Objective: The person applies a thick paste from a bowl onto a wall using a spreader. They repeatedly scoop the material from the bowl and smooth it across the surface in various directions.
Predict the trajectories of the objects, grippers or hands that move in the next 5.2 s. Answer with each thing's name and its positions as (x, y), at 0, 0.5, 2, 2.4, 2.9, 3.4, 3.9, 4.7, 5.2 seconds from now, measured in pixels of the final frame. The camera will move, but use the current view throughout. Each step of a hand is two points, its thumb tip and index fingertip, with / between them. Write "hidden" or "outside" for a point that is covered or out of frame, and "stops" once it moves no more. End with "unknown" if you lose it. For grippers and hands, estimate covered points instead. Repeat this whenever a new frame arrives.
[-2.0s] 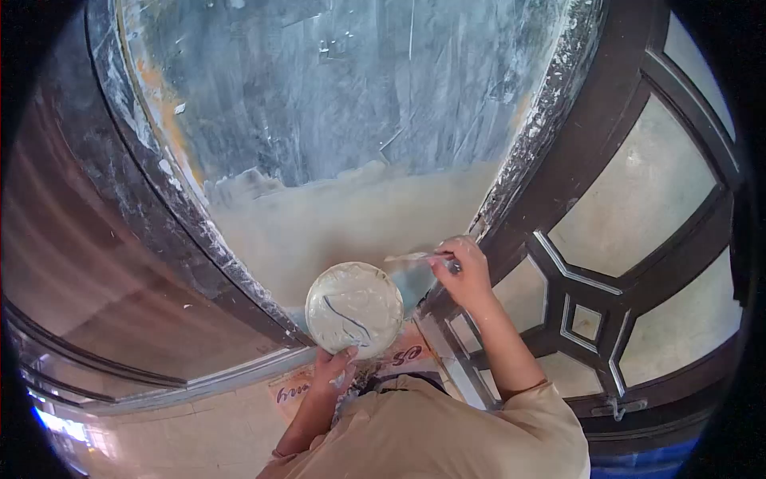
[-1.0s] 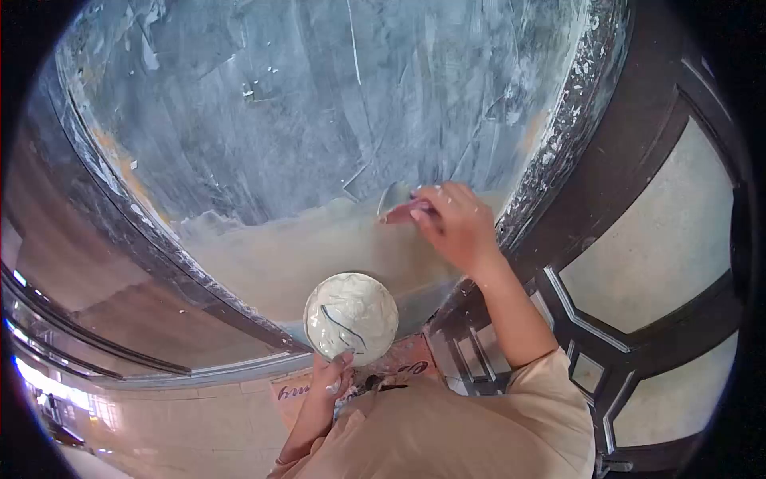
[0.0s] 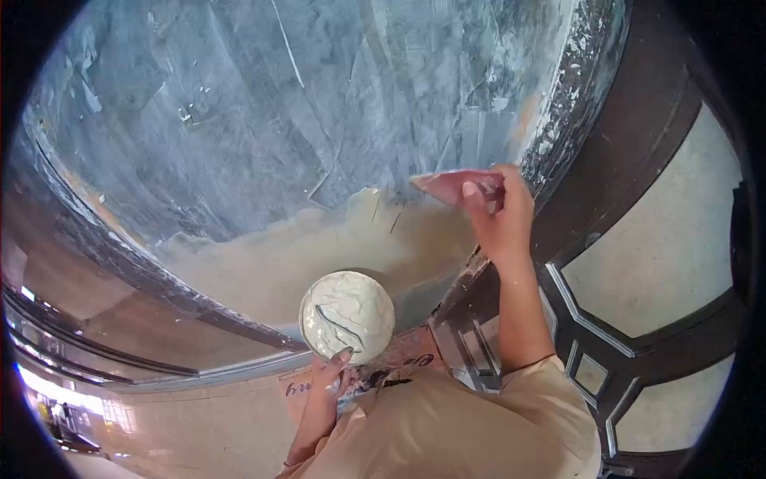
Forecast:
round bowl of cream paste: (347, 317) (347, 319) (322, 333) (318, 341) (321, 348) (323, 358) (355, 356) (348, 356) (345, 351)
red plastic spreader: (456, 187) (429, 225) (428, 212) (370, 246) (413, 254) (450, 261) (447, 249) (439, 244) (372, 255)
left hand: (349, 353)/(334, 327) (348, 356)/(334, 328) (324, 370)/(306, 343) (312, 375)/(301, 345) (313, 381)/(305, 351) (317, 388)/(311, 358) (349, 390)/(338, 358) (347, 392)/(334, 359) (334, 386)/(326, 354)
right hand: (467, 188)/(480, 177) (439, 226)/(449, 209) (447, 211)/(453, 203) (393, 243)/(400, 232) (428, 251)/(434, 241) (459, 262)/(458, 260) (459, 248)/(462, 247) (453, 244)/(453, 243) (389, 253)/(402, 244)

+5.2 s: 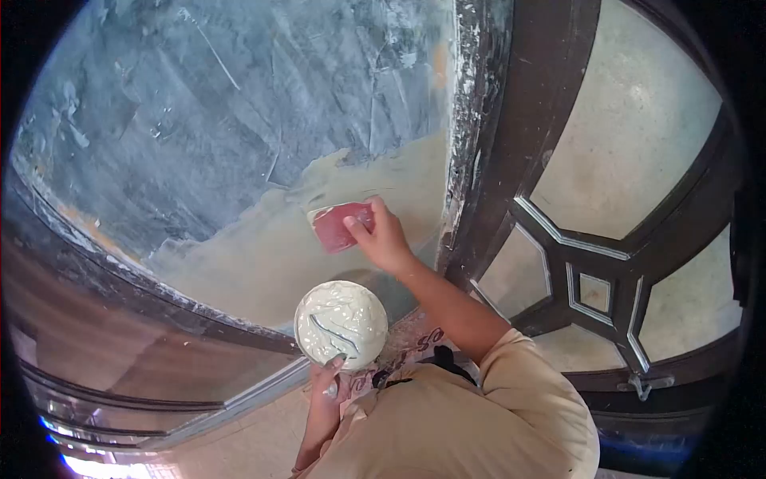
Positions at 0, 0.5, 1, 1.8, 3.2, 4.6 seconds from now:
round bowl of cream paste: (341, 325) (336, 324) (333, 323) (359, 299) (384, 271) (381, 279)
red plastic spreader: (340, 225) (389, 225) (412, 239) (438, 240) (426, 230) (426, 246)
left hand: (338, 359)/(325, 333) (330, 359)/(325, 329) (328, 358)/(324, 332) (354, 332)/(345, 306) (387, 306)/(371, 287) (390, 310)/(375, 291)
right hand: (353, 218)/(365, 209) (398, 219)/(401, 218) (422, 235)/(424, 234) (452, 243)/(452, 241) (433, 227)/(430, 233) (428, 224)/(424, 231)

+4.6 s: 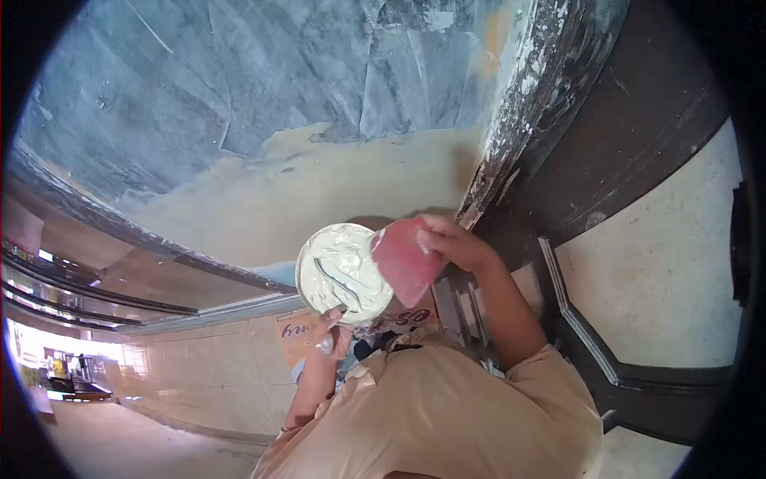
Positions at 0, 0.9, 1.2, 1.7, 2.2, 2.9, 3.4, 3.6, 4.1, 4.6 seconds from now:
round bowl of cream paste: (345, 273) (293, 277) (276, 280) (262, 280) (238, 283) (210, 290) (199, 288) (206, 289) (218, 288) (234, 288)
red plastic spreader: (407, 257) (372, 262) (381, 264) (323, 266) (274, 257) (197, 282) (184, 281) (179, 284) (200, 285) (247, 276)
left hand: (336, 313)/(336, 282) (283, 318)/(285, 281) (270, 319)/(271, 288) (266, 319)/(262, 293) (263, 321)/(251, 298) (239, 317)/(233, 305) (221, 321)/(215, 306) (229, 324)/(222, 309) (239, 323)/(233, 311) (250, 326)/(244, 304)
right hand: (418, 234)/(413, 239) (368, 223)/(359, 247) (386, 225)/(380, 235) (337, 246)/(337, 240) (288, 244)/(293, 228) (227, 303)/(200, 294) (208, 302)/(183, 295) (200, 302)/(175, 300) (225, 310)/(193, 300) (274, 291)/(246, 285)

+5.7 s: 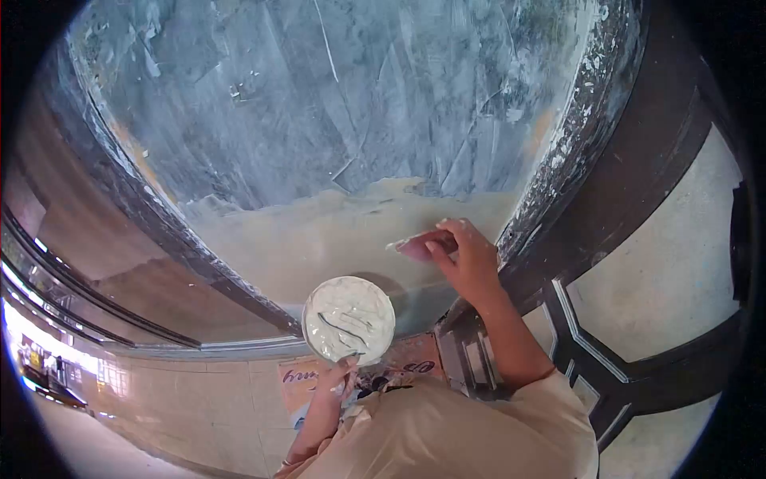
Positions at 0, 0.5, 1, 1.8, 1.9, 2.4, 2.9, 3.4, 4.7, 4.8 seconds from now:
round bowl of cream paste: (348, 321) (316, 327) (318, 322) (309, 322) (312, 321) (330, 320) (348, 322) (350, 319) (387, 327) (395, 324)
red plastic spreader: (423, 245) (406, 224) (413, 222) (398, 259) (410, 244) (431, 274) (446, 297) (436, 232) (463, 273) (477, 241)
left hand: (351, 355)/(352, 355) (318, 363)/(320, 350) (320, 360)/(322, 348) (305, 357)/(304, 338) (308, 357)/(309, 340) (326, 356)/(323, 336) (346, 360)/(338, 336) (349, 355)/(342, 335) (390, 363)/(375, 338) (398, 362)/(385, 338)
right hand: (436, 242)/(444, 225) (421, 222)/(428, 205) (428, 220)/(438, 205) (413, 257)/(423, 243) (422, 247)/(432, 234) (439, 269)/(451, 260) (459, 295)/(457, 294) (454, 237)/(456, 231) (478, 281)/(471, 284) (495, 249)/(486, 252)

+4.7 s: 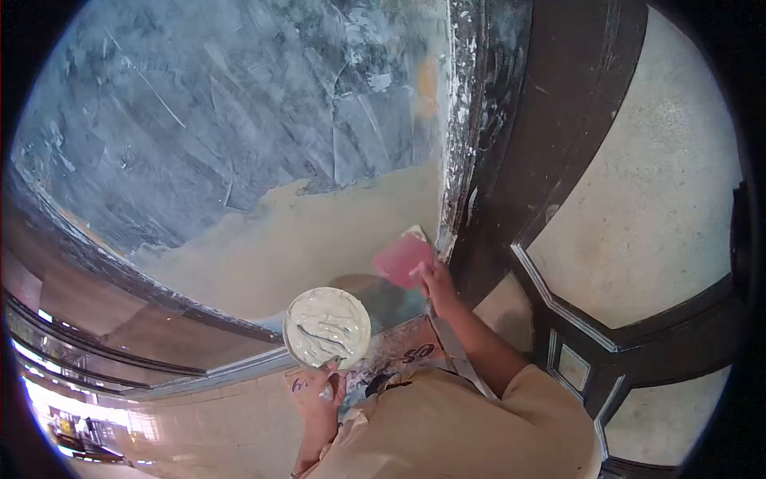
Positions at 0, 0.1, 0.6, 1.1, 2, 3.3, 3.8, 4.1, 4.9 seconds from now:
round bowl of cream paste: (327, 328) (334, 323) (339, 327) (325, 324) (261, 335) (222, 357) (213, 361) stops
red plastic spreader: (405, 257) (402, 223) (410, 304) (330, 250) (323, 266) (63, 226) (150, 289) (106, 286) (101, 246)
left hand: (332, 363)/(321, 339) (339, 361)/(331, 338) (350, 359)/(336, 338) (333, 358)/(321, 336) (267, 370)/(260, 344) (234, 389)/(222, 370) (220, 389)/(216, 370) (219, 391)/(213, 372) (217, 383)/(214, 368)
right hand: (421, 263)/(417, 268) (423, 227)/(416, 232) (422, 303)/(421, 311) (351, 258)/(359, 250) (322, 277)/(325, 270) (62, 237)/(64, 214) (155, 288)/(156, 276) (104, 286)/(104, 266) (93, 236)/(98, 224)

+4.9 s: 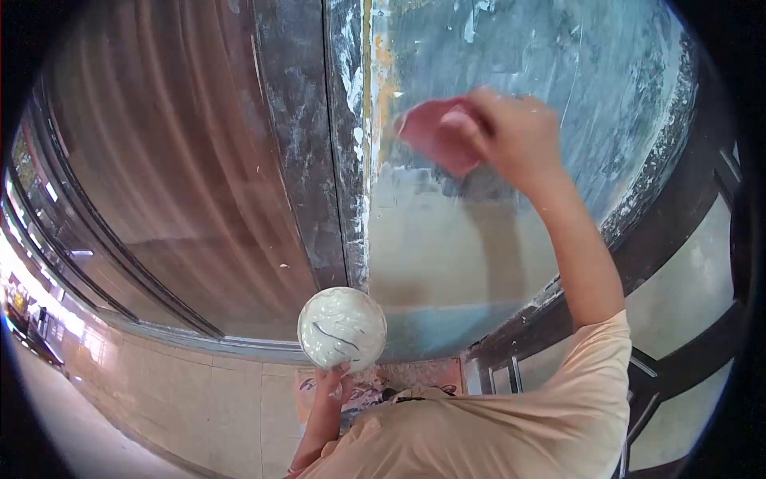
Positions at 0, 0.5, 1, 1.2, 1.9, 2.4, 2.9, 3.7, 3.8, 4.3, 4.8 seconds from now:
round bowl of cream paste: (342, 329) (342, 326) (351, 321) (345, 318) (338, 324) (342, 322) (344, 327) (364, 328) (374, 326) (440, 338) (484, 354)
red plastic spreader: (440, 133) (394, 311) (394, 314) (403, 291) (393, 233) (419, 206) (474, 158) (451, 278) (459, 291) (515, 317) (545, 337)
left hand: (345, 360)/(337, 342) (354, 362)/(342, 340) (366, 361)/(352, 334) (355, 356)/(342, 332) (349, 358)/(334, 336) (349, 356)/(338, 337) (354, 363)/(339, 340) (375, 367)/(362, 347) (385, 362)/(368, 337) (457, 370)/(437, 347) (498, 385)/(483, 365)
right hand: (454, 117)/(479, 116) (404, 285)/(409, 284) (402, 293)/(405, 287) (414, 284)/(416, 275) (410, 233)/(419, 225) (433, 203)/(444, 194) (484, 162)/(494, 160) (475, 274)/(475, 268) (482, 284)/(480, 276) (535, 308)/(534, 303) (554, 333)/(557, 323)

